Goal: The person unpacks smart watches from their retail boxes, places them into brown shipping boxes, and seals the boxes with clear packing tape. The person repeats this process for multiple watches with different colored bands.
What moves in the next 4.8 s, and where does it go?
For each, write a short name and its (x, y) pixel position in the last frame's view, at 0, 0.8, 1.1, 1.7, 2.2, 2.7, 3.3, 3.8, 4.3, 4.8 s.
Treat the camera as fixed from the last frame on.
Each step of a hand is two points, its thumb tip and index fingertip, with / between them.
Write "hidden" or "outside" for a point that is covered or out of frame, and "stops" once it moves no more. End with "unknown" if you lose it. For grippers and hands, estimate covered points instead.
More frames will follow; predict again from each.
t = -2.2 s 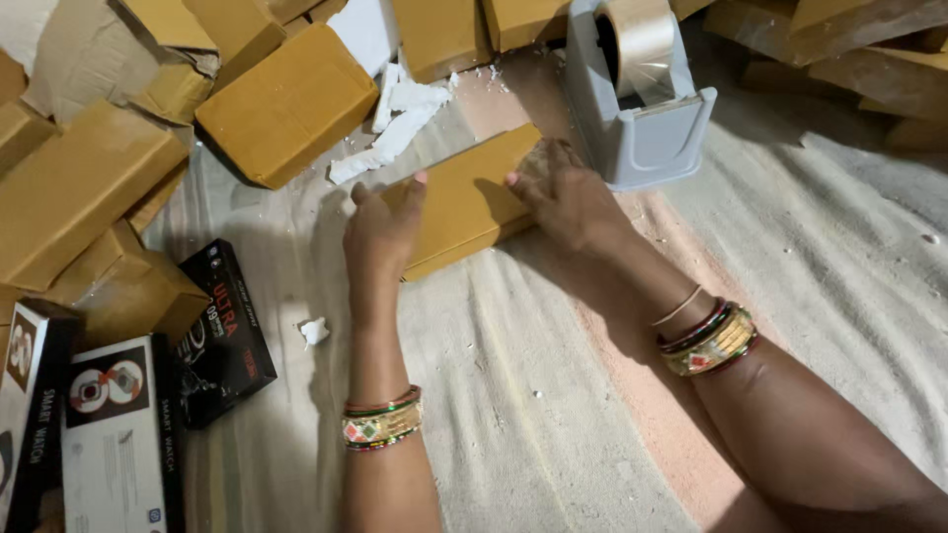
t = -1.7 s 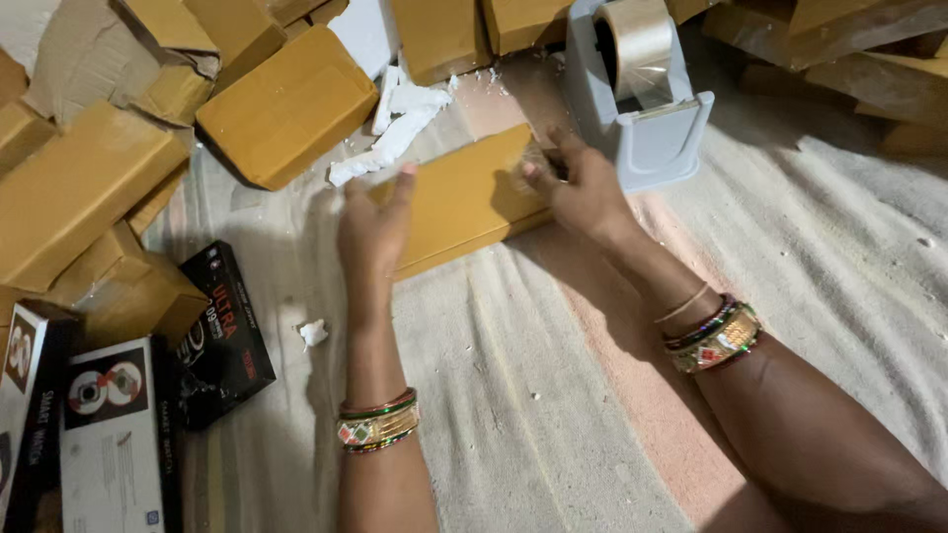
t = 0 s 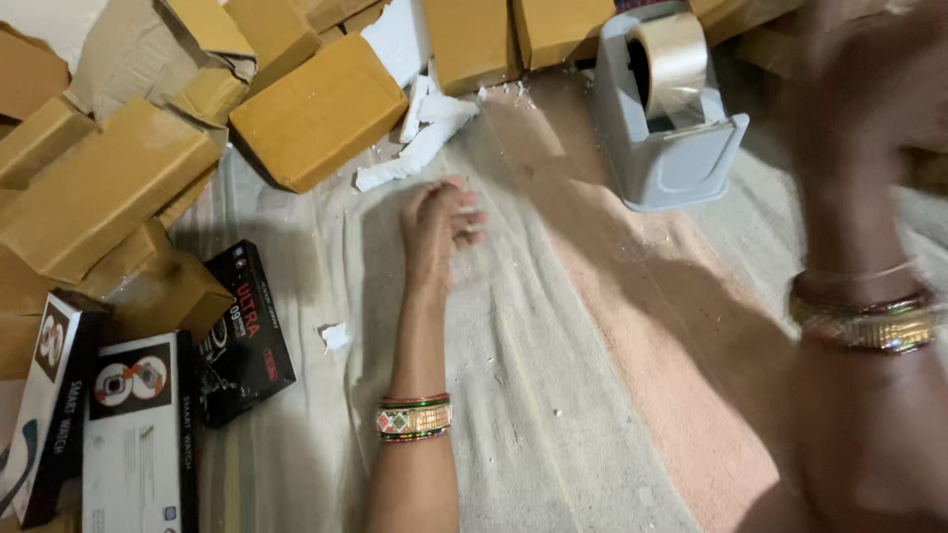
black ULTRA watch box lid: (241, 333) (241, 333) (241, 333) (249, 306) (473, 216) (517, 195) (514, 197) (514, 201) (522, 184) (574, 174)
white watch box tray: hidden hidden hidden hidden hidden hidden hidden (514, 254) (476, 238) (464, 228)
smart watch body: hidden hidden hidden hidden hidden hidden hidden hidden (536, 268) (512, 280)
left hand: (452, 188)/(458, 188) (457, 201)/(465, 199) (423, 194)/(417, 185) (294, 299)/(184, 324) (484, 215)/(415, 217) (473, 198)/(494, 185) (487, 214)/(498, 179) (481, 225)/(491, 185) (448, 204)/(478, 192) (444, 176)/(472, 181)
right hand: (735, 40)/(771, 9) (539, 28)/(545, 10) (511, 128)/(503, 133) (547, 206)/(544, 210) (514, 210)/(509, 199) (518, 239)/(517, 174) (521, 237)/(512, 185) (527, 240)/(513, 186) (531, 221)/(510, 179) (541, 211)/(567, 152)

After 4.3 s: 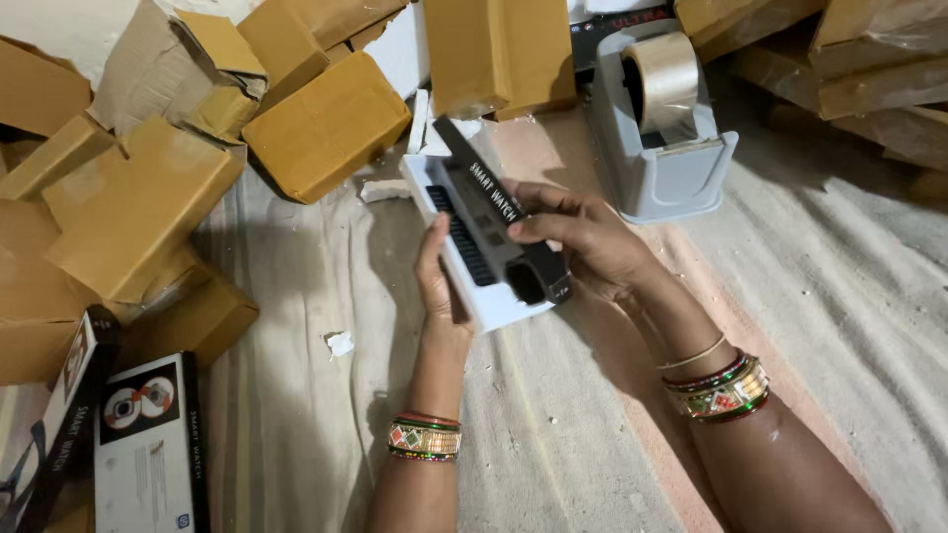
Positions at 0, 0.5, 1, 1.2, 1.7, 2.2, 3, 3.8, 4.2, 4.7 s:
black ULTRA watch box lid: (504, 204) (564, 189) (576, 182) stops
white watch box tray: (467, 252) (455, 243) (485, 235) (405, 216) (408, 224) (374, 225) (458, 228) (461, 231) (459, 233) (445, 228)
smart watch body: (524, 281) (500, 294) (502, 300) (502, 302) (501, 297) (543, 178) (574, 181) (640, 190) (575, 215) (499, 244)
black ribbed watch strap: (461, 237) (465, 245) (530, 217) stops
white folded paper leaflet: (486, 225) (480, 224) (496, 218) (503, 215) stops
left hand: (438, 221)/(468, 207) (432, 194)/(462, 196) (501, 225)/(452, 200) (423, 210)/(406, 179) (353, 218)/(416, 160) (318, 227)/(373, 156) (413, 212)/(470, 167) (413, 215)/(470, 166) (406, 212)/(462, 172) (398, 232)/(435, 168)
right hand: (516, 238)/(497, 196) (529, 226)/(553, 167) (535, 228)/(544, 183) (539, 228)/(547, 198) (499, 323)/(504, 293) (571, 157)/(528, 168) (656, 116)/(555, 146) (701, 108)/(590, 112) (525, 221)/(535, 203) (506, 236)/(515, 224)

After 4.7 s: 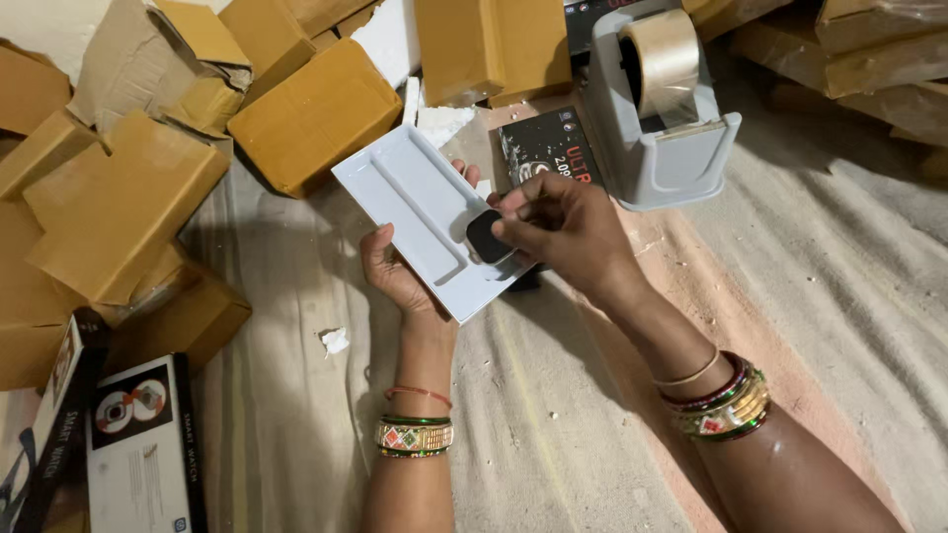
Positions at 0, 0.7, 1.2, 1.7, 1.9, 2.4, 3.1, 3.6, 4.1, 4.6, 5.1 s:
white watch box tray: (434, 222) (379, 221) (372, 225) (414, 222) (410, 222) (418, 222) (383, 227) (430, 229) (458, 230) (365, 229) (419, 225)
smart watch body: (490, 237) (442, 242) (434, 246) (473, 271) (469, 267) (479, 259) (444, 251) (488, 264) (458, 254) (428, 245) (482, 256)
white charging cable: (479, 254) (479, 254) hidden hidden hidden (529, 189) (402, 200) (453, 205) (483, 184) (383, 201) (442, 203)
black ribbed watch strap: (517, 212) (517, 212) (517, 212) (517, 212) (517, 212) (517, 212) (517, 212) (525, 166) (447, 224) (347, 238) (401, 228)
black watch strap with buckle: hidden hidden hidden hidden hidden hidden hidden (501, 227) (502, 226) (503, 226) (509, 172)
left hand: (384, 228)/(422, 159) (325, 237)/(360, 160) (314, 234)/(349, 163) (357, 223)/(409, 151) (354, 223)/(403, 149) (369, 228)/(406, 168) (325, 229)/(364, 160) (377, 223)/(415, 174) (403, 211)/(439, 180) (297, 236)/(341, 162) (355, 217)/(396, 164)
right hand: (497, 229)/(506, 215) (505, 229)/(509, 219) (473, 282)/(480, 274) (495, 287)/(486, 249) (491, 291)/(492, 251) (519, 217)/(518, 190) (512, 259)/(523, 236) (537, 203)/(538, 180) (474, 248)/(471, 228) (478, 276)/(468, 250) (522, 199)/(512, 178)

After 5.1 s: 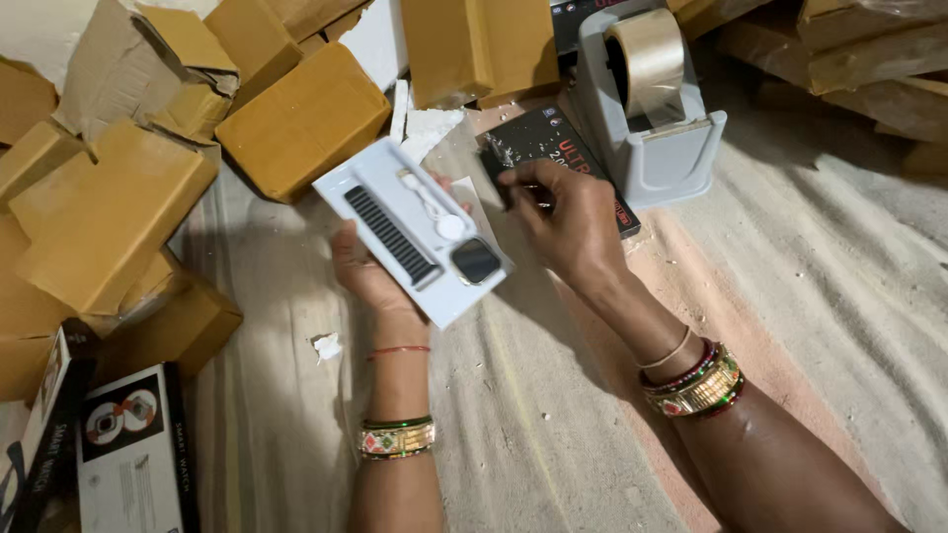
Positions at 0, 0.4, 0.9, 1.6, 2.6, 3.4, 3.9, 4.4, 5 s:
brown shipping box with end flap: (447, 52) (447, 52) (447, 52) (447, 52) (447, 52) (447, 52) (447, 52) (447, 52) (444, 25)
black ULTRA watch box lid: (557, 178) (557, 178) (557, 178) (557, 178) (530, 196) (434, 231) (435, 226) (482, 233) (553, 133)
white watch box tray: (412, 231) (444, 231) (361, 233) (395, 238) (413, 232) (428, 266) hidden hidden hidden
smart watch body: (476, 261) (453, 255) (426, 247) (459, 259) (479, 257) hidden hidden hidden hidden
white charging cable: (434, 209) (467, 187) (380, 206) (415, 213) hidden hidden hidden hidden hidden
black ribbed watch strap: (393, 235) (425, 229) (349, 248) (379, 252) (389, 249) hidden hidden hidden hidden
black watch strap with buckle: (501, 178) (431, 230) (342, 242) (374, 242) (389, 239) hidden hidden hidden hidden
white folded paper leaflet: (465, 198) (465, 198) (465, 198) (460, 165) (416, 224) hidden hidden hidden hidden
left hand: (348, 224)/(389, 170) (396, 221)/(444, 181) (299, 244)/(338, 173) (335, 235)/(376, 168) (345, 228)/(393, 165) (376, 216)/(417, 187) (374, 214)/(426, 184) (435, 197)/(458, 193) (487, 118)/(459, 100)
right hand: (514, 204)/(503, 183) (454, 256)/(450, 224) (494, 243)/(484, 209) (505, 193)/(502, 170) (509, 257)/(565, 168) (454, 283)/(462, 203) (452, 321)/(437, 217) (481, 222)/(516, 172) (578, 117)/(555, 114)

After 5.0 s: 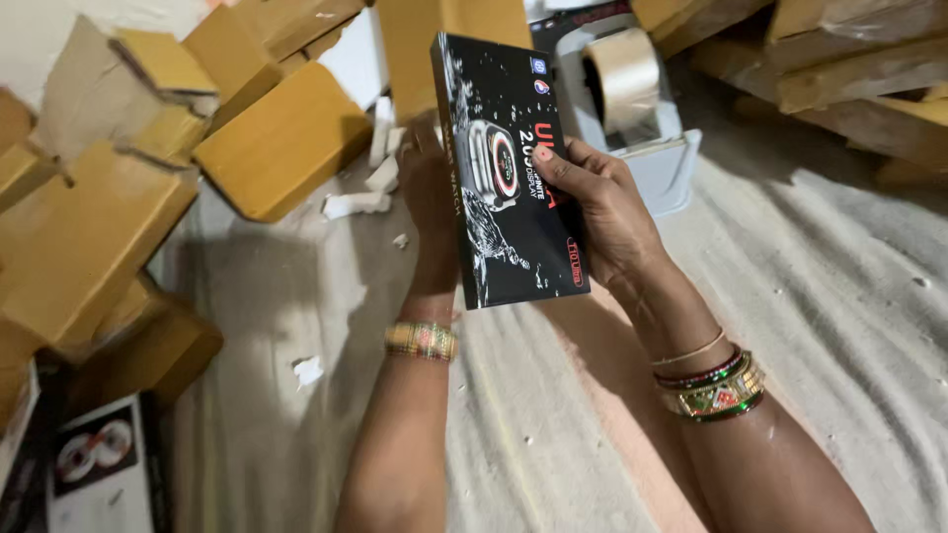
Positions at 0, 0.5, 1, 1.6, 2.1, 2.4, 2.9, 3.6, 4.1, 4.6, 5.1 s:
brown shipping box with end flap: (415, 59) (412, 37) (412, 254) (429, 270) (443, 354) (453, 353) (447, 355) (432, 359) (426, 353) (434, 330) (452, 312)
black ULTRA watch box lid: (511, 172) (542, 138) (559, 126) (559, 131) (507, 213) (507, 206) (511, 162) (551, 129) (552, 127) (568, 93) (628, 77)
left hand: (462, 145)/(433, 129) (428, 93)/(386, 76) (374, 329)/(355, 275) (493, 273)/(415, 190) (453, 258)/(415, 240) (458, 266)/(434, 238) (463, 240)/(452, 223) (427, 233)/(433, 239) (420, 235)/(380, 204) (420, 242)/(372, 192) (441, 247)/(411, 184)
right hand: (541, 149)/(521, 146) (575, 124)/(551, 115) (604, 110)/(587, 92) (604, 128)/(600, 120) (527, 182)/(512, 188) (522, 187)/(510, 196) (545, 158)/(523, 158) (608, 132)/(552, 118) (615, 130)/(564, 115) (622, 91)/(600, 57) (653, 82)/(639, 42)

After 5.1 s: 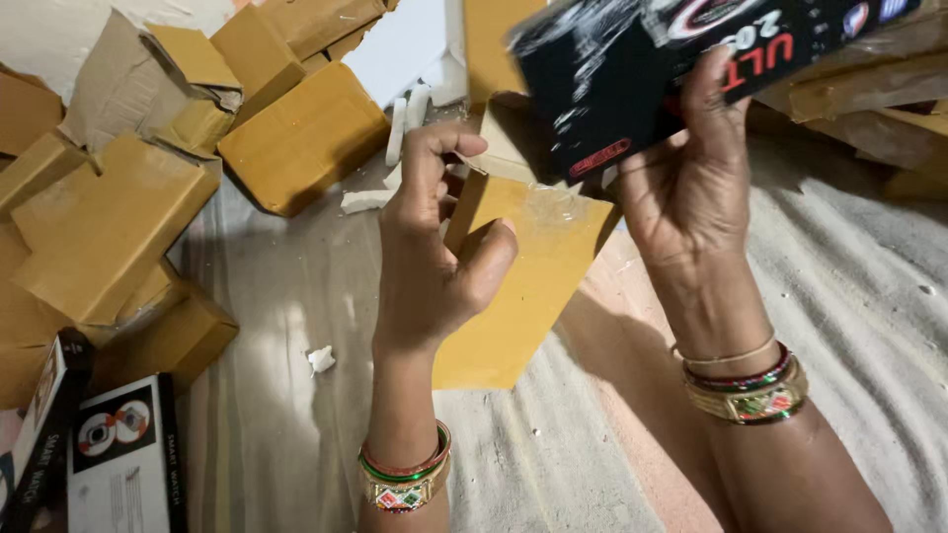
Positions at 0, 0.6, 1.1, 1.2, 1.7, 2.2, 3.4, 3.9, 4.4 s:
brown shipping box with end flap: (511, 281) (492, 279) (473, 277) (476, 277) (484, 283) (472, 285) (468, 281) (479, 288) (487, 288)
black ULTRA watch box lid: (696, 62) (545, 121) (479, 167) (483, 168) (522, 189) (483, 189) (473, 196) (497, 199) (509, 198)
left hand: (490, 224)/(469, 157) (457, 210)/(437, 143) (430, 200)/(385, 144) (443, 202)/(408, 150) (463, 174)/(468, 164) (417, 180)/(440, 129) (422, 193)/(429, 145) (464, 174)/(455, 159) (495, 173)/(475, 166)
right hand: (717, 70)/(701, 32) (600, 121)/(600, 53) (555, 170)/(559, 98) (552, 169)/(566, 107) (633, 97)/(595, 111) (575, 168)/(585, 143) (538, 205)/(535, 153) (531, 194)/(550, 149) (536, 178)/(546, 171)

